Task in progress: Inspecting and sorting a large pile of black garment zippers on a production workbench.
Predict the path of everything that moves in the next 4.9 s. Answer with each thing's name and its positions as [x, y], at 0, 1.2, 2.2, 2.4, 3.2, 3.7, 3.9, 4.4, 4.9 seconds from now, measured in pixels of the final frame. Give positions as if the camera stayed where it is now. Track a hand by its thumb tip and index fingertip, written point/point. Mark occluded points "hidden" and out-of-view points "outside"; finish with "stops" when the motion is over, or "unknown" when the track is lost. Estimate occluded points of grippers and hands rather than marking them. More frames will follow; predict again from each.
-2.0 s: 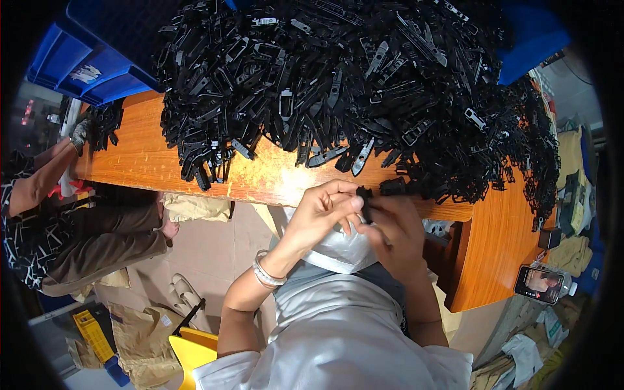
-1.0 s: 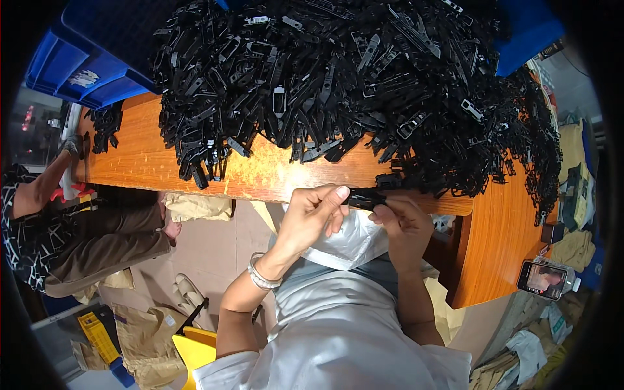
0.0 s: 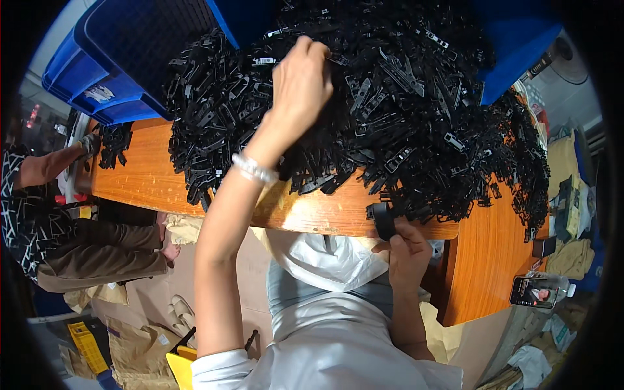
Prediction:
black plastic latch frame: [384, 221] [351, 230] [348, 240] [341, 250] hidden hidden hidden hidden hidden
black plastic cover: hidden [353, 206] [346, 233] hidden hidden hidden hidden hidden hidden
black plastic latch frame: hidden hidden hidden hidden [249, 179] [326, 224] [326, 227] [333, 245] [342, 237]
left hand: [324, 71]/[324, 61] [337, 208]/[343, 198] [337, 254]/[343, 231] [284, 181]/[280, 168] [266, 168]/[259, 169] [328, 233]/[321, 231] [323, 234]/[318, 228] [326, 229]/[345, 232] [332, 221]/[340, 219]
right hand: [391, 235]/[386, 223] [368, 236]/[372, 220] [365, 245]/[365, 222] [357, 254]/[352, 237] [363, 219]/[366, 210] [360, 223]/[368, 219] [368, 231]/[371, 229] [361, 241]/[348, 237] [351, 248]/[348, 236]

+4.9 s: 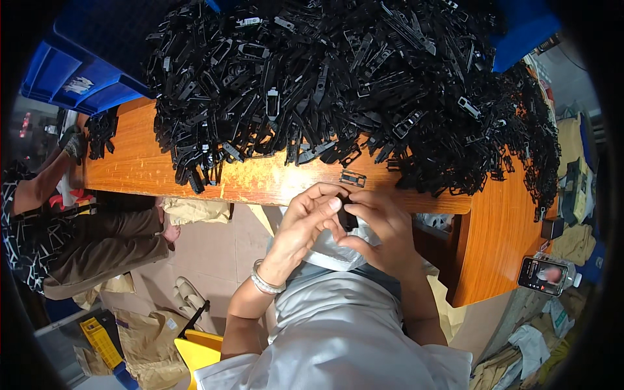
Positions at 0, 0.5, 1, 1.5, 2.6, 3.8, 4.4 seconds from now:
black plastic latch frame: [346, 213] [359, 199] [354, 203] [343, 204] [344, 210] [345, 210] [334, 226]
black plastic lever: hidden [315, 167] [340, 188] hidden hidden hidden hidden
left hand: [335, 195]/[344, 191] [322, 164]/[315, 164] [321, 184]/[332, 201] [354, 211]/[351, 203] [367, 17]/[356, 13] [345, 225]/[344, 187] [286, 174]/[287, 167]
right hand: [356, 224]/[353, 211] [374, 209]/[370, 200] [368, 206]/[367, 200] [361, 210]/[368, 195] [362, 214]/[357, 203] [370, 213]/[368, 195] [361, 227]/[353, 211]

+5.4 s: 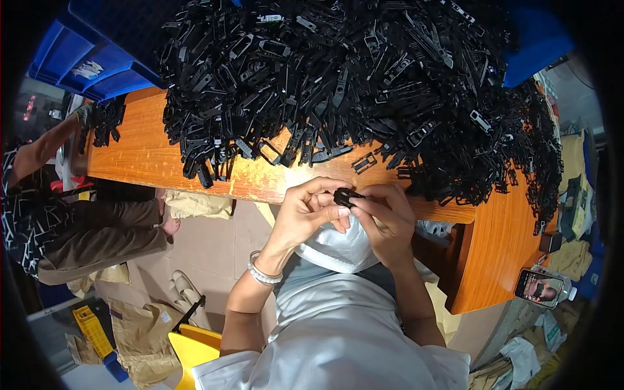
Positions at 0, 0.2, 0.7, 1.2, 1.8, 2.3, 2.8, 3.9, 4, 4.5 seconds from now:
black plastic latch frame: [343, 197] [347, 202] [366, 198] [351, 204] [353, 209] [372, 196] [371, 197] [355, 203] [358, 203] [351, 210]
black plastic lever: [331, 153] [331, 153] [331, 155] [347, 193] hidden hidden hidden hidden hidden hidden
black plastic cover: hidden hidden hidden hidden hidden hidden hidden [317, 182] [311, 184] [348, 194]
left hand: [347, 211]/[349, 184] [343, 207]/[345, 187] [316, 170]/[316, 153] [329, 194]/[336, 198] [364, 215]/[362, 218] [356, 156]/[362, 140] [350, 148]/[346, 146] [318, 196]/[319, 168] [322, 200]/[326, 174] [347, 226]/[348, 190]
right hand: [357, 211]/[356, 200] [356, 214]/[353, 203] [379, 207]/[375, 202] [366, 208]/[365, 203] [366, 218]/[369, 200] [385, 204]/[384, 196] [384, 205]/[385, 197] [370, 211]/[371, 198] [372, 211]/[373, 197] [369, 218]/[374, 195]

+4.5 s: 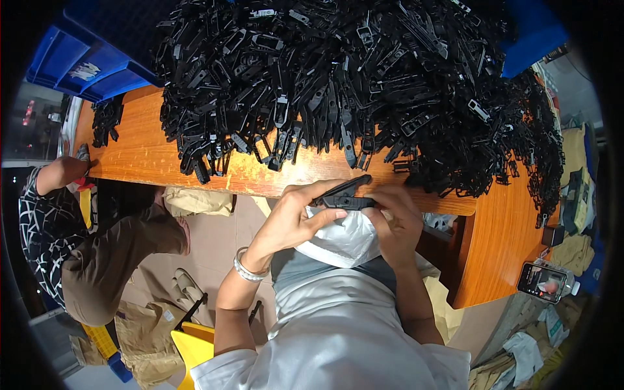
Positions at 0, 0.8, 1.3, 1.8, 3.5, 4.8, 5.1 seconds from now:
black plastic latch frame: [349, 203] [336, 227] hidden hidden hidden hidden hidden
black plastic latch frame: [263, 149] [263, 149] [261, 153] [336, 192] [340, 198] [367, 184] [367, 196]
small black clip: [365, 159] [365, 159] [367, 162] [353, 195] hidden hidden hidden
black plastic lever: hidden hidden [278, 154] [278, 154] [338, 193] hidden hidden
black plastic cover: hidden hidden hidden hidden hidden [352, 70] [346, 177]
left hand: [345, 220]/[346, 183] [258, 163]/[259, 154] [262, 165]/[260, 157] [336, 208]/[339, 176] [351, 209]/[350, 201] [363, 79]/[366, 62] [346, 188]/[358, 168]
right hand: [368, 211]/[372, 188] [357, 225]/[351, 214] [375, 178]/[369, 166] [357, 207]/[360, 199] [360, 208]/[365, 197] [382, 195]/[381, 183] [384, 201]/[386, 181]

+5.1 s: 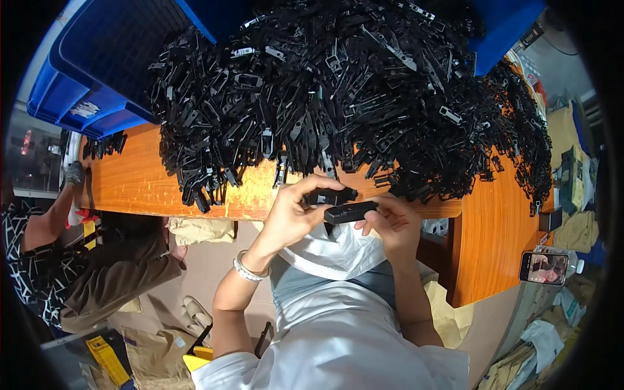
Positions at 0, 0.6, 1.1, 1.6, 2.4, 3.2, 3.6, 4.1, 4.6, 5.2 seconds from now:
black plastic latch frame: [351, 212] [345, 219] [339, 227] hidden hidden hidden hidden hidden hidden hidden
black plastic cover: [330, 197] [342, 205] [338, 221] hidden hidden hidden hidden hidden hidden hidden
black plastic latch frame: hidden hidden [265, 144] [288, 166] [325, 204] [347, 214] [363, 207] [344, 212] [338, 212] [349, 198]
black plastic lever: [330, 166] [330, 166] [330, 166] [330, 166] [330, 166] [330, 166] [324, 180] [341, 204] hidden hidden
left hand: [330, 207]/[339, 188] [342, 231]/[340, 193] [339, 242]/[341, 212] [273, 150]/[265, 152] [326, 215]/[324, 191] [341, 214]/[342, 202] [327, 193]/[315, 196] [329, 205]/[335, 210] [350, 220]/[345, 224] [357, 51]/[345, 45]
right hand: [368, 215]/[367, 196] [360, 226]/[363, 208] [354, 229]/[355, 208] [361, 216]/[362, 205] [347, 215]/[345, 207] [361, 228]/[360, 218] [375, 216]/[371, 212] [360, 220]/[362, 211] [352, 223]/[354, 206] [364, 207]/[360, 199]

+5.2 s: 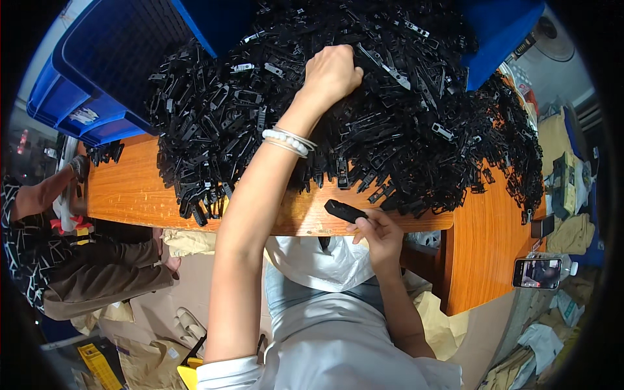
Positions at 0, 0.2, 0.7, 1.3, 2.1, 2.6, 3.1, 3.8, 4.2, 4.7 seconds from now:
black plastic latch frame: [346, 212] [348, 209] [355, 219] [337, 234] hidden hidden hidden hidden hidden hidden
black plastic cover: hidden hidden [335, 198] [335, 222] hidden hidden hidden hidden hidden hidden
black plastic latch frame: hidden hidden hidden hidden [255, 160] [267, 185] [262, 187] [247, 199] [253, 197] [271, 200]
black plastic lever: hidden hidden hidden hidden hidden [371, 202] [353, 205] [350, 199] [339, 206] [339, 206]
small black clip: hidden hidden hidden hidden hidden hidden hidden hidden [376, 190] [365, 198]
left hand: [356, 69]/[345, 62] [351, 79]/[337, 67] [323, 208]/[332, 189] [333, 244]/[333, 217] [256, 178]/[250, 176] [271, 198]/[265, 198] [256, 199]/[251, 207] [250, 206]/[244, 212] [254, 204]/[249, 215] [272, 207]/[265, 188]
right hand: [360, 221]/[356, 213] [361, 219]/[358, 211] [369, 231]/[368, 212] [356, 237]/[351, 217] [360, 240]/[357, 231] [369, 219]/[367, 203] [364, 212]/[367, 193] [368, 209]/[372, 200] [381, 199]/[383, 187] [376, 199]/[377, 191]

